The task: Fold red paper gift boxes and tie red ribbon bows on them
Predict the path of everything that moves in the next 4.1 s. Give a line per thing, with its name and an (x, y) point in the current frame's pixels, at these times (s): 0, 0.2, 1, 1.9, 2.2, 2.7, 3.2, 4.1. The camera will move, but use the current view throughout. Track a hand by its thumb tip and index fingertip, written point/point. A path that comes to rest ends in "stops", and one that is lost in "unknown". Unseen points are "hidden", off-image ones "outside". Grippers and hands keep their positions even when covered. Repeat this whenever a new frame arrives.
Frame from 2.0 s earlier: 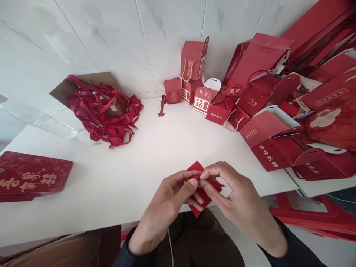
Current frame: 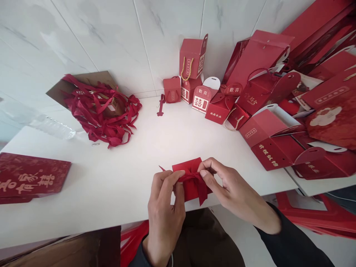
left hand: (176, 182)/(184, 173) (177, 180)/(173, 170) (177, 187)/(179, 192) (172, 184)/(171, 203) (174, 187)/(174, 189) (178, 184)/(180, 194) (174, 182)/(170, 182) (175, 186)/(176, 192)
right hand: (200, 170)/(201, 179) (200, 171)/(201, 180) (209, 164)/(209, 171) (207, 167)/(207, 172) (207, 169)/(207, 171) (205, 168)/(202, 171) (209, 170)/(204, 168) (208, 168)/(208, 165)

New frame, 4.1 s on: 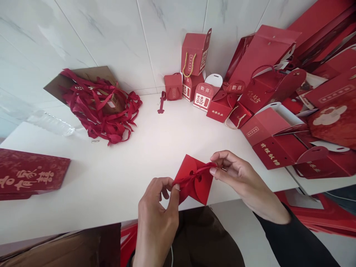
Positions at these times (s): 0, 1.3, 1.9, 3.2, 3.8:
left hand: (177, 184)/(177, 190) (181, 168)/(172, 166) (178, 172)/(178, 177) (174, 187)/(178, 188) (165, 183)/(167, 181)
right hand: (210, 166)/(210, 163) (207, 163)/(205, 162) (206, 159)/(203, 166) (202, 166)/(201, 162) (204, 165)/(202, 162)

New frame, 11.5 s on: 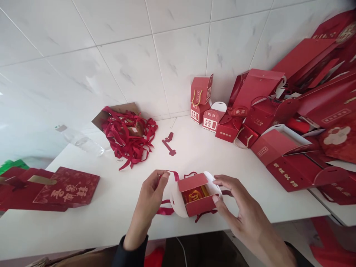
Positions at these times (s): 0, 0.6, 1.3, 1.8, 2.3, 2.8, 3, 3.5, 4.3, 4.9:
long red satin ribbon: (167, 194) (164, 208) (172, 196) (224, 203) (252, 209) (239, 205) (239, 205) (240, 206) (238, 203) (203, 190)
left hand: (168, 171)/(170, 174) (191, 196)/(180, 173) (186, 194)/(184, 178) unknown
right hand: (218, 196)/(213, 188) (216, 199)/(210, 181) (208, 200)/(201, 189) (246, 200)/(240, 225) (268, 167)/(262, 179) (226, 181)/(233, 203) (227, 183)/(237, 207) (229, 185)/(245, 206) (222, 178)/(219, 188) (195, 180)/(196, 186)

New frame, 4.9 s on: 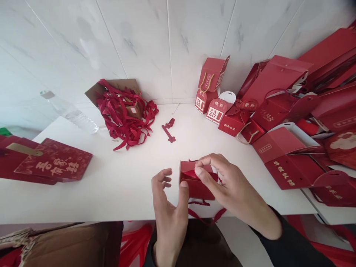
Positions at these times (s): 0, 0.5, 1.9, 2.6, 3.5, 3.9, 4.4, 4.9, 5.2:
long red satin ribbon: (203, 178) (187, 174) (179, 177) (201, 178) (202, 174) (203, 176) (202, 178) (209, 180) (211, 180)
left hand: (179, 181)/(172, 172) (182, 181)/(176, 173) (123, 192)/(128, 192) (188, 179)/(183, 158) (187, 180)/(193, 173) (192, 179)/(195, 175) (182, 177)/(187, 169) (184, 188)/(190, 182) (195, 189)/(188, 183)
right hand: (197, 167)/(196, 173) (188, 165)/(189, 174) (238, 182)/(234, 175) (223, 180)/(220, 177) (228, 178)/(219, 179) (222, 177)/(218, 180) (230, 169)/(230, 185) (232, 170)/(236, 191) (232, 173)/(237, 195)

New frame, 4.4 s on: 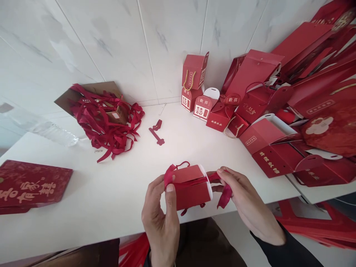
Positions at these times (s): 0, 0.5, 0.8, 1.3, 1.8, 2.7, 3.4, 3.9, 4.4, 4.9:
red gift box with cord handles and rounded flaps: (190, 187) (192, 189) (191, 189) (190, 188) (191, 188) (196, 192) (197, 194) (195, 190) stops
long red satin ribbon: (193, 181) (200, 183) (202, 182) (200, 184) (199, 183) (194, 175) (197, 179) (192, 189) (194, 182) (191, 185)
left hand: (171, 185)/(176, 175) (174, 196)/(179, 189) (186, 194)/(178, 190) (185, 192)/(182, 183) (183, 187)/(189, 185) (193, 181)/(202, 184) (194, 178)/(200, 180) (185, 180)/(189, 179) (188, 183)/(193, 184) (161, 181)/(168, 190)
right hand: (219, 168)/(221, 184) (220, 169)/(226, 190) (220, 173)/(228, 195) (213, 180)/(219, 200) (212, 177)/(218, 198) (198, 168)/(212, 187) (201, 173)/(196, 180) (194, 180)/(185, 183) (198, 160)/(214, 172) (213, 172)/(222, 180)

